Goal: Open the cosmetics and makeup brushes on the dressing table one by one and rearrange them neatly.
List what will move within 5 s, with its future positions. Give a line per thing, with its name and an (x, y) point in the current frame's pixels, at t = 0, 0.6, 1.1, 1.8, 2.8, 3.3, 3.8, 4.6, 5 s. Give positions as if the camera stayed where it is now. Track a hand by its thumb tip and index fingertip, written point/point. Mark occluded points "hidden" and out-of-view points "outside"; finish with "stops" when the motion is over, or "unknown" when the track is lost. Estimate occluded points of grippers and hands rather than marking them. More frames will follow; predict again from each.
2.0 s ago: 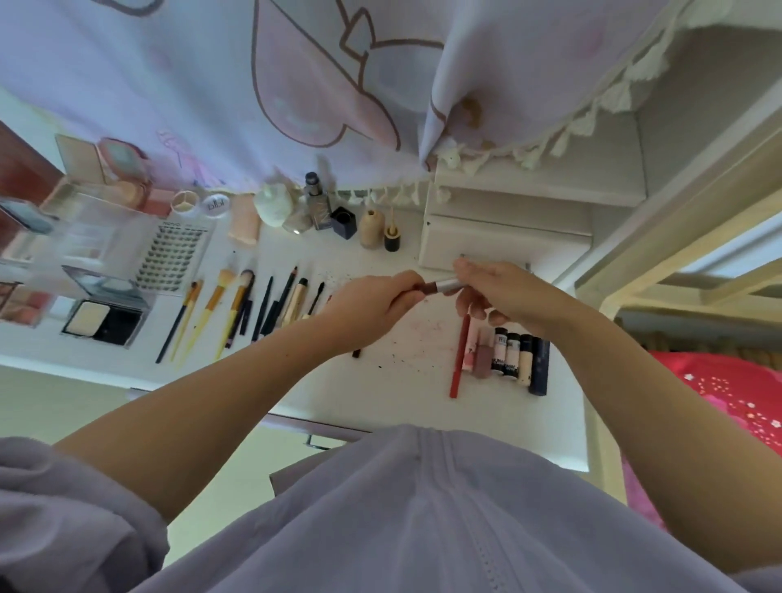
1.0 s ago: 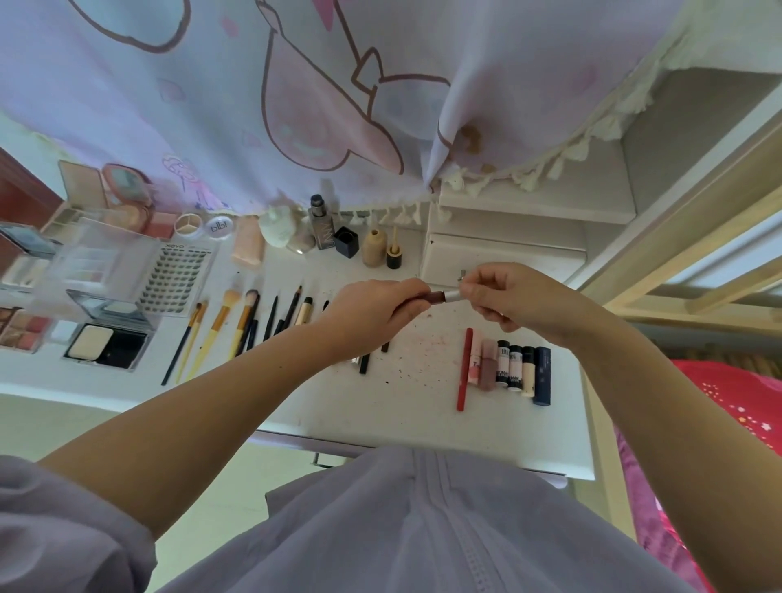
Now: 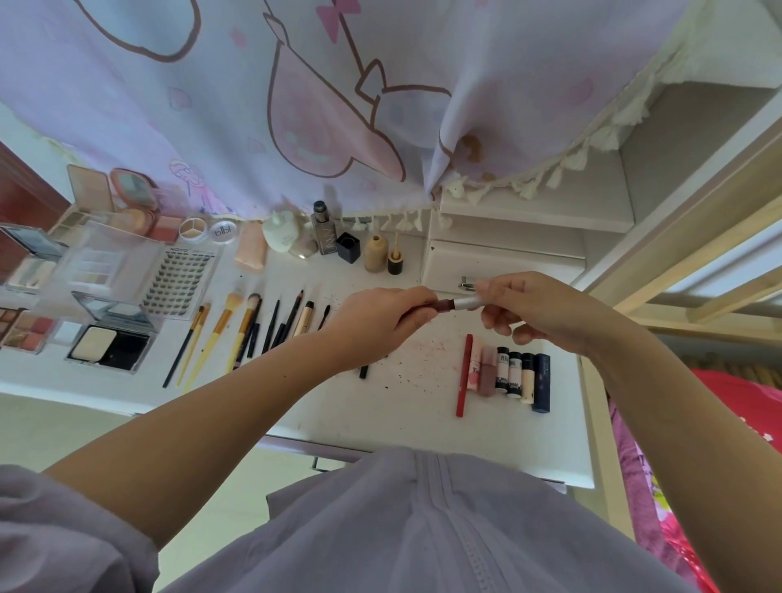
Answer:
dark red lip gloss tube: (441, 306) (382, 312) (404, 339) (402, 327) stops
silver lip gloss cap with wand: (468, 303) (484, 325) (419, 353) (401, 362) stops
red lip liner pencil: (464, 375) (464, 375) (464, 375) (463, 372) (455, 331) (455, 354) (422, 330) (415, 341) (439, 348)
red lip liner cap: (468, 345) (468, 345) (468, 345) (468, 347) hidden hidden hidden (428, 346) (428, 346)
small pink lipstick: (473, 379) (473, 379) (473, 379) (473, 379) (473, 379) (473, 379) (473, 379) (473, 379) (471, 356)
left hand: (430, 308)/(434, 303) (380, 320)/(380, 325) (408, 322)/(388, 331) (464, 359)/(450, 350) (450, 337)/(442, 344) (456, 364)/(445, 372) (430, 319)/(427, 335) (415, 320)/(403, 318) (466, 366)/(450, 360)
right hand: (469, 290)/(465, 310) (501, 330)/(492, 325) (416, 368)/(421, 376) (460, 321)/(478, 335) (447, 331)/(454, 354) (452, 356)/(452, 383) (455, 328)/(448, 340) (439, 317)/(446, 328) (449, 334)/(466, 344)

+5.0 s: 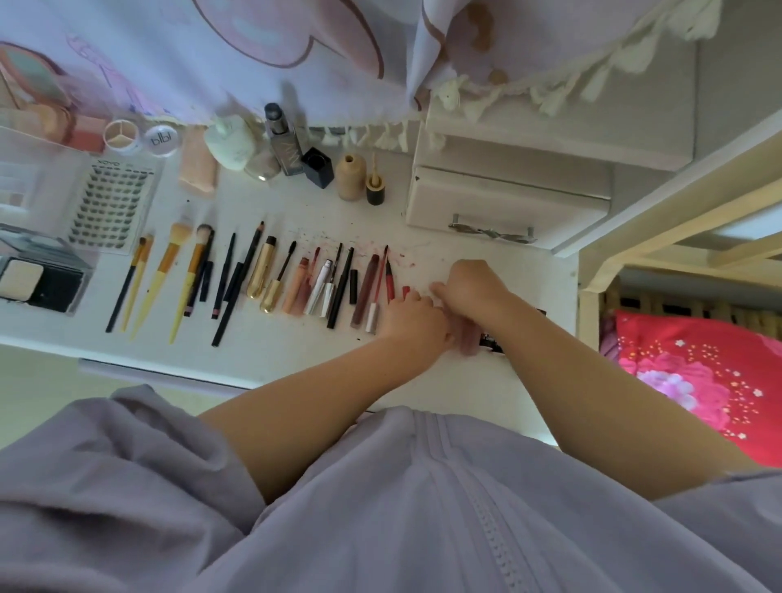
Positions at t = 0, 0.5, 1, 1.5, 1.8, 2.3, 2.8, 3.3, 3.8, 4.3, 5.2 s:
small pink lipstick: (449, 311) (453, 283) (462, 290) (442, 315) (434, 265) (435, 255) stops
small peach-pink lipstick cap: hidden (466, 281) (473, 302) (481, 325) (486, 271) (453, 256) stops
frosted pink lip gloss bottle: (469, 340) (469, 340) (469, 340) (469, 340) (469, 340) (469, 340) (472, 335) (446, 317) (472, 278) (449, 279) (445, 276)
frosted pink cap with wand: (475, 313) (475, 313) (475, 313) (475, 313) (475, 313) (475, 313) (476, 310) (460, 307) (486, 275) (477, 274) (479, 275)
left hand: (449, 320)/(433, 309) (454, 289)/(435, 295) (468, 298)/(450, 308) (440, 315)/(432, 325) (436, 267)/(438, 260) (442, 255)/(439, 246) (474, 319)/(453, 322) (441, 322)/(430, 319) (466, 268)/(454, 283) (446, 265)/(439, 286) (451, 249)/(444, 295)
right hand: (435, 282)/(452, 295) (459, 263)/(462, 298) (459, 287)/(466, 309) (470, 319)/(478, 340) (479, 265)/(481, 273) (452, 264)/(448, 258) (472, 289)/(474, 293) (444, 278)/(456, 313) (483, 244)/(473, 271) (477, 245)/(457, 270) (474, 263)/(466, 266)

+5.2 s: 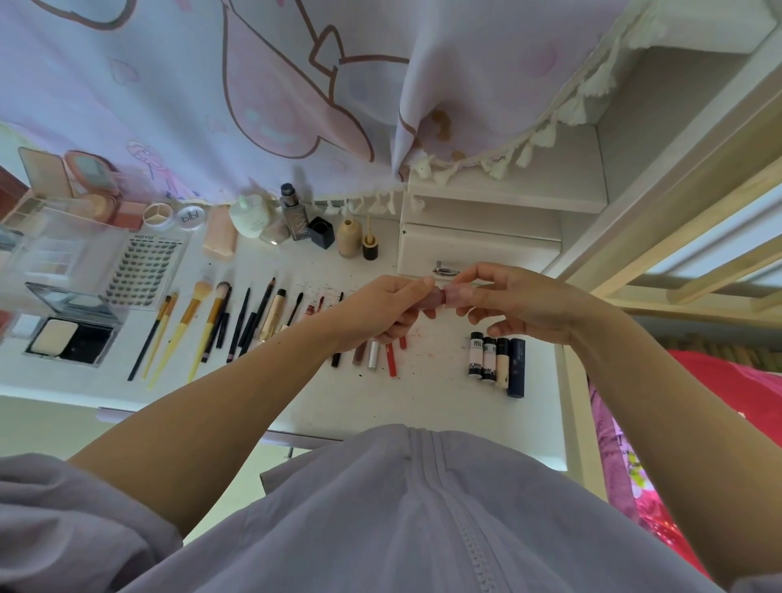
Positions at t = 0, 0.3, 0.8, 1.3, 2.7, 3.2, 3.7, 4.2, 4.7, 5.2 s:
frosted pink lip gloss bottle: (431, 298) (432, 302) (436, 300) (431, 304) (420, 315) stops
frosted pink cap with wand: (458, 295) (458, 301) (464, 297) (460, 303) (449, 318) (438, 326) stops
pale pink labelled lip tint bottle: (475, 358) (475, 358) (475, 358) (475, 358) hidden hidden (474, 360) (463, 342) (443, 342) (404, 345)
black lip tint cap with wand: (477, 337) (477, 337) (477, 337) hidden hidden hidden hidden (472, 332) (458, 338) (426, 342)
left hand: (434, 277)/(432, 316) (437, 280)/(432, 319) (441, 276)/(434, 317) (436, 284)/(426, 321) (427, 317)/(423, 312) (420, 317)/(407, 304) (475, 359)/(455, 354) (454, 346)/(444, 345) (452, 343)/(447, 323) (414, 348)/(410, 351)
right hand: (453, 287)/(448, 292) (452, 292)/(447, 296) (465, 289)/(452, 304) (458, 291)/(443, 303) (442, 317)/(449, 314) (444, 326)/(446, 309) (466, 331)/(470, 327) (465, 312)/(473, 342) (449, 327)/(459, 348) (418, 337)/(417, 349)

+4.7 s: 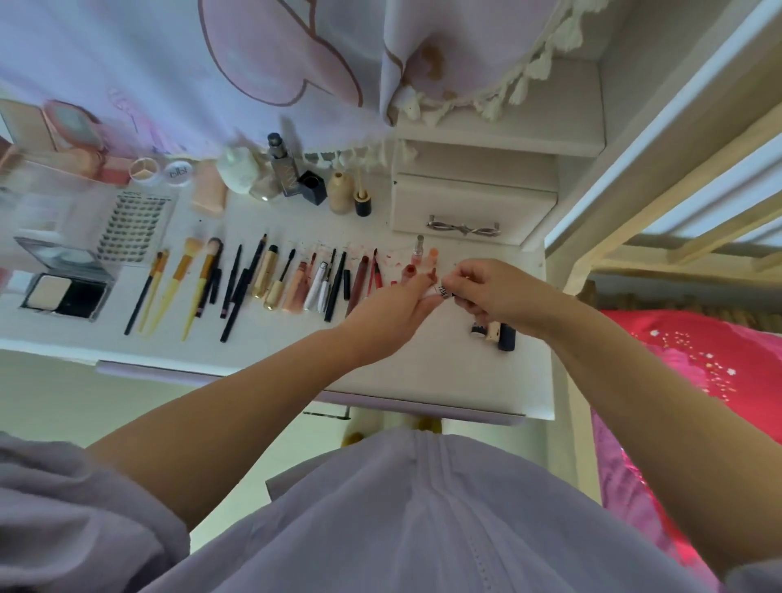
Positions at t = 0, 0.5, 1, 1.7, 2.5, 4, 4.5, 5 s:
pale pink labelled lip tint bottle: (431, 292) (392, 292) (414, 300) (446, 306) (402, 302) (402, 315) stops
black lip tint cap with wand: (447, 289) (411, 291) (443, 299) (478, 306) (481, 297) (424, 315) stops
pale pink labelled lip tint bottle: (479, 329) (479, 329) (479, 329) (479, 329) hidden (474, 313) (500, 297) (504, 299)
black lip tint cap with wand: hidden hidden hidden hidden hidden (475, 299) (512, 285) (516, 291)
left hand: (441, 294)/(437, 275) (402, 296)/(398, 300) (423, 305)/(424, 292) (455, 312)/(445, 313) (409, 308)/(407, 301) (479, 309)/(459, 310) (502, 294)/(484, 297) (501, 292)/(497, 320)
right hand: (439, 277)/(448, 298) (405, 284)/(404, 297) (435, 273)/(434, 314) (472, 287)/(462, 312) (477, 308)/(472, 305) (472, 285)/(482, 300) (502, 269)/(516, 291) (516, 282)/(514, 290)

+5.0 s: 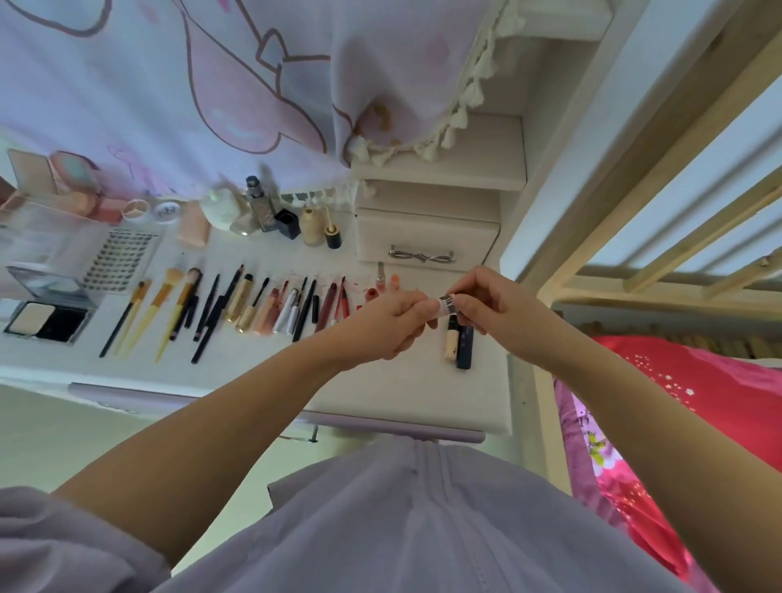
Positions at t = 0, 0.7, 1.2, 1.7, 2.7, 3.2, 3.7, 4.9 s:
pale pink labelled lip tint bottle: (437, 308) (421, 305) (421, 300) (426, 293) (411, 306) (432, 287) (429, 289) (425, 284)
black lip tint cap with wand: (452, 303) (445, 302) (443, 299) (450, 292) (478, 306) (475, 291) (449, 295) (450, 289)
peach lip tint bottle: (451, 345) (451, 345) (451, 345) (451, 345) (451, 345) (451, 345) (451, 345) (438, 304)
plain black cap with wand: (453, 323) (453, 323) (453, 323) (453, 323) (453, 323) (453, 323) (453, 323) (453, 298)
left hand: (437, 303)/(435, 329) (429, 297)/(423, 319) (428, 295)/(421, 317) (431, 288)/(426, 307) (418, 303)/(418, 309) (439, 285)/(429, 284) (429, 291)/(417, 281) (443, 300)/(441, 315)
right hand: (450, 295)/(448, 302) (445, 298)/(444, 298) (445, 294)/(440, 300) (444, 281)/(439, 297) (481, 307)/(479, 302) (469, 294)/(473, 289) (452, 298)/(452, 286) (449, 286)/(451, 305)

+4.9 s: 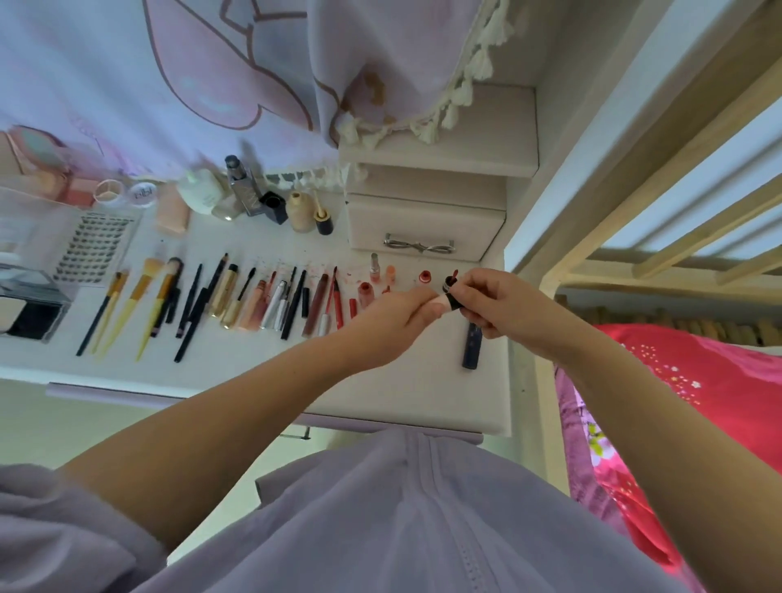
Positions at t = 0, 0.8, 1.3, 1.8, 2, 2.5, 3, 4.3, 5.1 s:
peach lip tint bottle: (436, 304) (423, 306) (427, 307) (428, 312) (417, 334) (427, 316) stops
plain black cap with wand: (453, 298) (451, 308) (455, 310) (456, 317) (465, 335) (467, 305) (441, 312) stops
navy lipstick tube: (472, 348) (472, 348) (472, 348) (472, 348) (472, 348) (472, 348) (472, 348) (420, 382) (419, 349)
navy lipstick cap: (474, 333) hidden hidden hidden hidden hidden hidden (458, 388) (447, 339)
left hand: (442, 302)/(439, 317) (427, 304)/(427, 309) (432, 308)/(431, 310) (432, 314)/(435, 313) (418, 331)/(413, 337) (432, 316)/(429, 314) (428, 312)/(422, 305) (435, 387)/(425, 389) (424, 353)/(421, 343)
right hand: (449, 286)/(451, 307) (439, 289)/(434, 316) (450, 297)/(442, 314) (448, 304)/(441, 326) (463, 335)/(464, 337) (464, 310)/(465, 300) (444, 313)/(447, 298) (454, 382)/(450, 392) (446, 347)/(448, 328)

